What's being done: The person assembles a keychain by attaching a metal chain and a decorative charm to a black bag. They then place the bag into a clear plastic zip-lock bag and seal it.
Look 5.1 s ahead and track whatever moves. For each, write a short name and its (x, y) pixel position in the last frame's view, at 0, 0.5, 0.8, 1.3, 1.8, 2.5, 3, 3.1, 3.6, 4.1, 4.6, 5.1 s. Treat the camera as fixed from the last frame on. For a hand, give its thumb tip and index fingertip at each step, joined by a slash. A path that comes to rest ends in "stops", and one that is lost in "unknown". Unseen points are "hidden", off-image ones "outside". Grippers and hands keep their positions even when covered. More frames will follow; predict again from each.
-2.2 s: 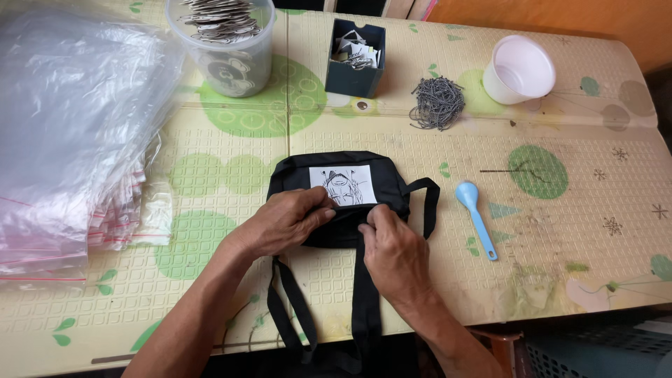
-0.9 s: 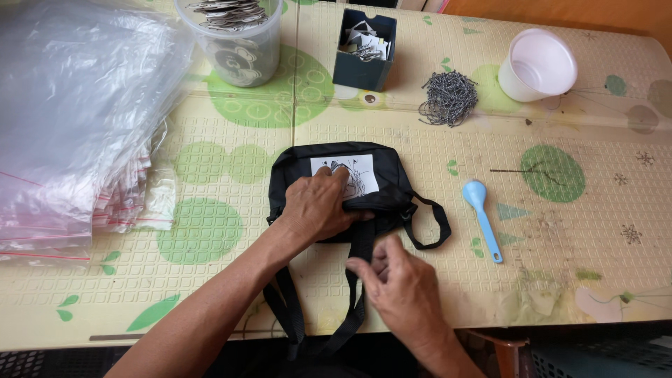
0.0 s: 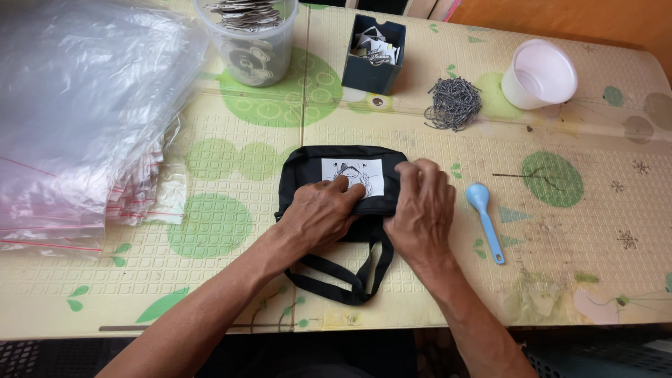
left hand: (357, 216)/(356, 197) (356, 201)/(348, 197) (355, 199)/(349, 199) (359, 215)/(353, 199) (354, 214)/(355, 201) (333, 253)/(329, 251) (331, 286)/(339, 281) (326, 285)/(336, 282) (328, 285)/(332, 283) (286, 272)/(306, 235) (284, 256)/(303, 247) (281, 252)/(301, 245)
right hand: (402, 199)/(399, 171) (389, 213)/(404, 189) (394, 215)/(404, 184) (398, 212)/(399, 186) (413, 210)/(402, 188) (410, 218)/(405, 191) (418, 221)/(405, 189) (415, 221)/(406, 189) (391, 244)/(362, 240) (395, 245)/(372, 243) (389, 257)/(377, 257) (346, 330)/(348, 276)

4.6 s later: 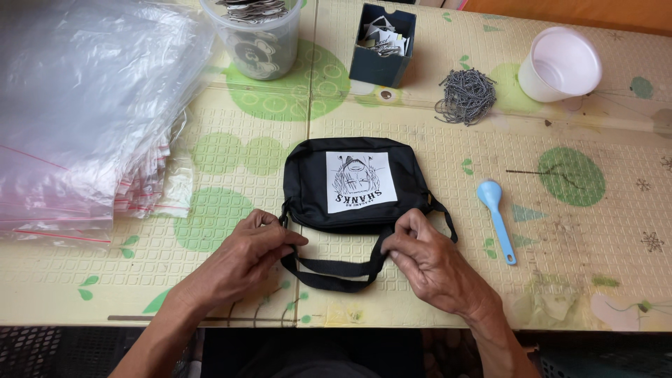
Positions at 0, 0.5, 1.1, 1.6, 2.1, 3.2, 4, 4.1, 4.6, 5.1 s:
left hand: (287, 249)/(307, 241) (284, 245)/(305, 238) (277, 244)/(297, 229) (268, 246)/(295, 227) (270, 244)/(298, 229) (346, 217)/(337, 222) (349, 230)/(352, 232) (350, 231)/(350, 232) (340, 232)/(359, 228) (348, 228)/(353, 234)
right hand: (394, 254)/(382, 253) (348, 326)/(351, 272) (302, 309)/(311, 286) (326, 281)/(303, 287) (299, 300)/(297, 295) (370, 245)/(370, 254) (413, 221)/(422, 180) (400, 228)/(424, 185) (413, 231)/(427, 232) (395, 221)/(426, 208)

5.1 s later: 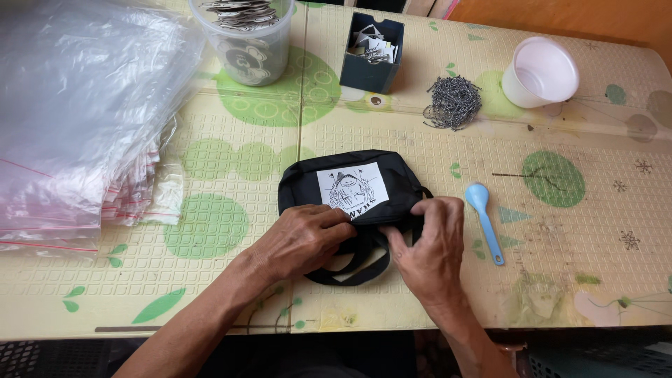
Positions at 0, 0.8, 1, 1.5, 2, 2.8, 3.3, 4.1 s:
left hand: (341, 233)/(346, 238) (346, 239)/(358, 239) (341, 231)/(348, 234) (334, 227)/(344, 230) (322, 201)/(324, 205) (308, 193)/(315, 191) (298, 249)/(298, 213) (269, 236)/(291, 213)
right hand: (387, 225)/(416, 212) (384, 238)/(395, 191) (362, 228)/(394, 189) (404, 215)/(399, 195) (373, 233)/(384, 212) (305, 239)/(307, 235) (302, 230)/(307, 232) (311, 243)/(296, 238)

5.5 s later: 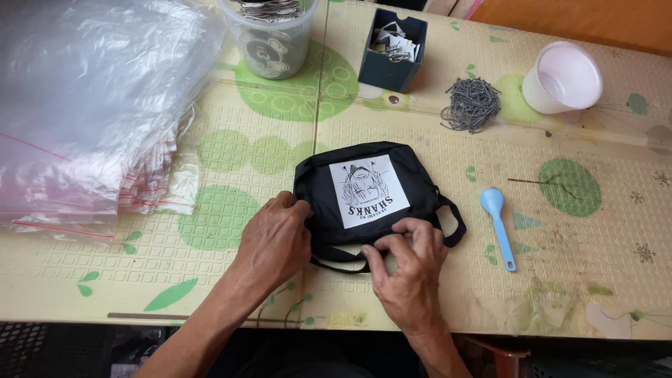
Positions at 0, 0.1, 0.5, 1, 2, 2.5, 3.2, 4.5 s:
black bag with white printed patch: (364, 195) (365, 196) (367, 195) (364, 197) (359, 202) (359, 201) (352, 199) (352, 204)
left hand: (294, 227)/(303, 219) (297, 225)/(305, 218) (369, 233)/(374, 226) (376, 243)/(386, 225) (365, 227)/(373, 222) (350, 251)/(361, 235) (365, 240)/(371, 234) (356, 244)/(365, 238)
right hand: (363, 250)/(378, 249) (386, 250)/(402, 252) (385, 236)/(405, 235) (414, 231)/(415, 231) (353, 248)/(371, 253) (371, 251)/(377, 256) (394, 244)/(422, 229) (424, 229)/(421, 235)

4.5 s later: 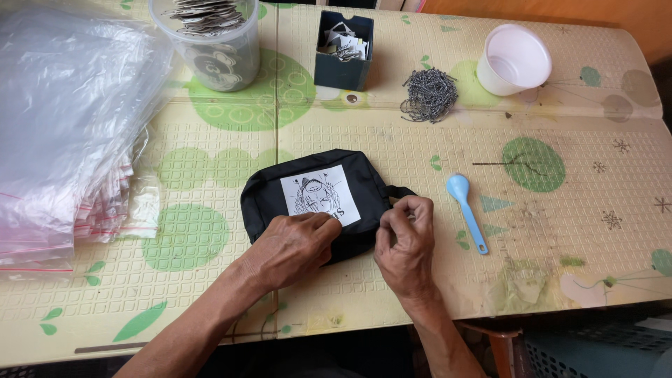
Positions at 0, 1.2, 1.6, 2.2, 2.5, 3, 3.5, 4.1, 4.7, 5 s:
left hand: (324, 246)/(332, 238) (336, 231)/(330, 228) (329, 232)/(334, 234) (341, 227)/(349, 224) (345, 228)/(352, 222) (345, 224)/(347, 235) (342, 229)/(349, 229) (353, 249)/(333, 187) (344, 223)/(334, 180) (358, 222)/(337, 180)
right hand: (389, 222)/(387, 229) (350, 235)/(357, 241) (364, 241)/(364, 248) (374, 228)/(375, 234) (371, 227)/(371, 232) (376, 232)/(379, 235) (392, 230)/(403, 227) (338, 198)/(338, 168) (335, 193)/(340, 163) (343, 180)/(345, 157)

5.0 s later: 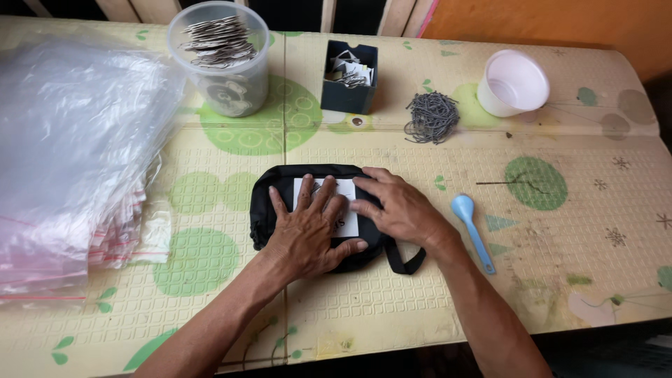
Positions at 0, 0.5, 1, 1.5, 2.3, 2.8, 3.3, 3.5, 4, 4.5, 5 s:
short metal ball chain: hidden (459, 138) (465, 128) (470, 121) (471, 88) (386, 139) (358, 145) (354, 148) (344, 157) stops
left hand: (366, 246)/(344, 202) (367, 240)/(349, 185) (368, 237)/(349, 185) (366, 237)/(349, 184) (366, 238)/(348, 185) (366, 163)/(356, 156) (348, 158)/(342, 153) (346, 157)/(334, 156) (338, 157)/(324, 154) (338, 155)/(326, 155) (336, 150)/(328, 146)
right hand: (351, 203)/(352, 180) (447, 136)/(442, 136) (460, 126)/(453, 124) (464, 117)/(460, 115) (467, 85)/(465, 89) (401, 122)/(400, 127) (357, 139)/(357, 146) (353, 142)/(352, 152) (353, 154)/(347, 148) (343, 160)/(339, 156) (347, 162)/(344, 161)

